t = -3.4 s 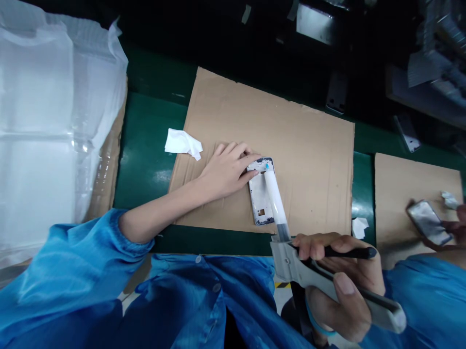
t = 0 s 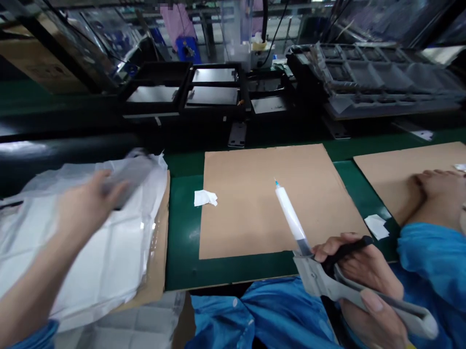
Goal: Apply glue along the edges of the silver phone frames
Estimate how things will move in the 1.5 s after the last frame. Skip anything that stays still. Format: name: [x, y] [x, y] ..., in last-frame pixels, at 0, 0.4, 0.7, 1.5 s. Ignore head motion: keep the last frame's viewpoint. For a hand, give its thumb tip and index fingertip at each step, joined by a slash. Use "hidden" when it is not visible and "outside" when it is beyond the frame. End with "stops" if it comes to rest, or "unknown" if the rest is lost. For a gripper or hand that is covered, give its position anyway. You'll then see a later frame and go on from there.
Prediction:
grey glue gun with white syringe: [320, 276] [326, 282] [313, 271] [299, 256]
silver phone frame: [130, 177] [262, 219] [267, 214] [268, 214]
left hand: [153, 186]/[143, 182] [264, 210]/[260, 191] [262, 205]/[258, 190] [264, 204]/[262, 193]
right hand: [370, 290]/[347, 240] [375, 290]/[357, 247] [342, 278]/[330, 238] [328, 259]/[315, 236]

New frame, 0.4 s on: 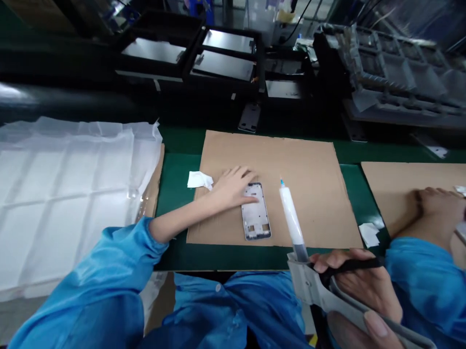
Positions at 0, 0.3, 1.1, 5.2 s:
grey glue gun with white syringe: [313, 285] [301, 272] [290, 255] [288, 257]
right hand: [364, 301]/[353, 256] [330, 284]/[324, 241] [320, 264]/[311, 239] [318, 255]/[310, 238]

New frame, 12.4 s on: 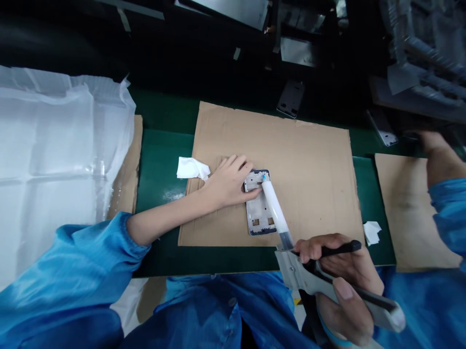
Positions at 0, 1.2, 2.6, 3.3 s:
right hand: [345, 267]/[327, 237] [339, 272]/[329, 252] [339, 276]/[331, 254] [339, 277]/[331, 257]

